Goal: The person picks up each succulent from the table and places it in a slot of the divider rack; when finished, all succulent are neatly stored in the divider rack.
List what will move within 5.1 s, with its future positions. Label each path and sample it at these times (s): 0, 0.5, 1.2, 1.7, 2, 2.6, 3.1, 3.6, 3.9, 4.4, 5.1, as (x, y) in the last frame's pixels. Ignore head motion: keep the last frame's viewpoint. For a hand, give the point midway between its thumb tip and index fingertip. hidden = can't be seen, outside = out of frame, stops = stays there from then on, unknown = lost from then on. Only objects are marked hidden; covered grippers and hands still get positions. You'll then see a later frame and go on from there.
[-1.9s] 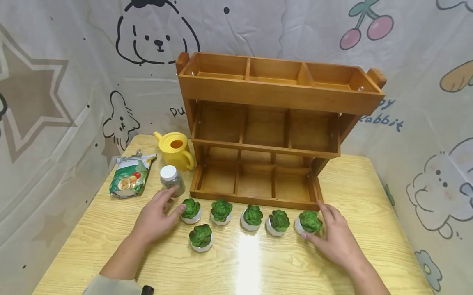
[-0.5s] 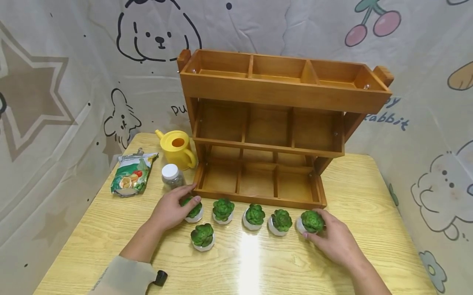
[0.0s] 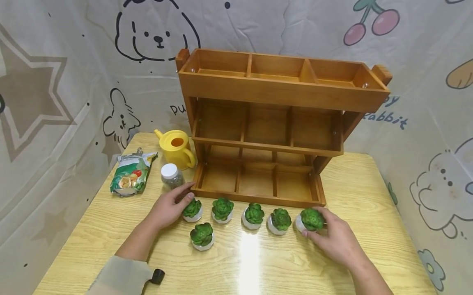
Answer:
green succulent in white pot: (310, 221) (313, 219) (314, 210) (313, 198) (315, 182) (320, 158) (321, 144) (325, 135) (324, 133) (316, 135) (316, 138)
right hand: (304, 217) (308, 215) (310, 206) (309, 196) (312, 182) (318, 161) (321, 147) (322, 138) (320, 135) (315, 136) (316, 139)

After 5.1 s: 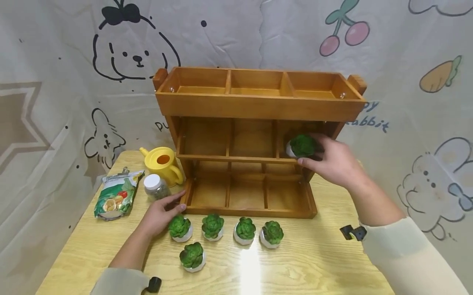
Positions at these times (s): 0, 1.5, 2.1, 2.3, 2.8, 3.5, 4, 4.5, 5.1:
right hand: (301, 148) (301, 196) (291, 214) (288, 220) (281, 229) (276, 229) (271, 231) (268, 233) (267, 236)

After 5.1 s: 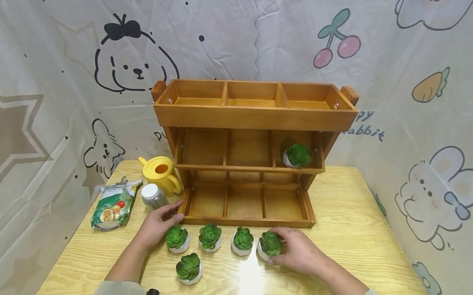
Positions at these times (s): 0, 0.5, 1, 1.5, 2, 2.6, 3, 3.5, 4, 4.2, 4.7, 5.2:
green succulent in white pot: (269, 246) (270, 239) (271, 230) (274, 220) (272, 209) (269, 188) (268, 179) (263, 165) (257, 154) (256, 152) (251, 149) (249, 151)
right hand: (265, 245) (267, 240) (268, 230) (271, 220) (269, 209) (266, 190) (265, 180) (262, 168) (257, 156) (255, 153) (252, 149) (248, 152)

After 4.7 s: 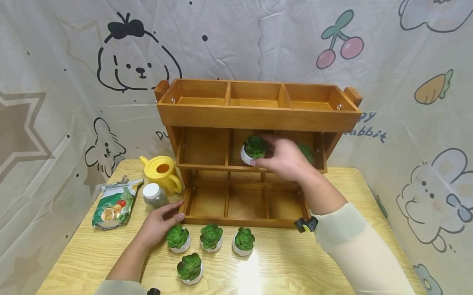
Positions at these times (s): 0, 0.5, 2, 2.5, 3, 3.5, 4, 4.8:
right hand: (254, 149) (250, 152) (256, 156) (262, 160) (263, 170) (260, 185) (260, 200) (255, 220)

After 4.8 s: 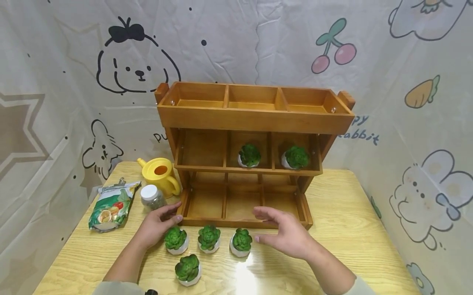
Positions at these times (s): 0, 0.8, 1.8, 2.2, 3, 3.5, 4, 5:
green succulent in white pot: (241, 243) (241, 243) (241, 243) (241, 243) (242, 242) (240, 236) (235, 224) (224, 203)
right hand: (253, 220) (249, 239) (243, 242) (240, 241) (240, 242) (239, 235) (234, 225) (224, 205)

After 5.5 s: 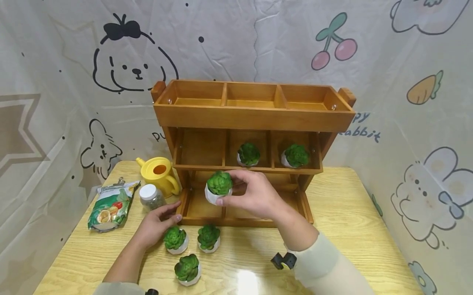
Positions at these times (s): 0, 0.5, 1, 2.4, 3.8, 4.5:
green succulent in white pot: (218, 187) (213, 172) (206, 162) (200, 152) stops
right hand: (219, 189) (213, 174) (209, 164) (201, 152) (202, 152) (208, 161)

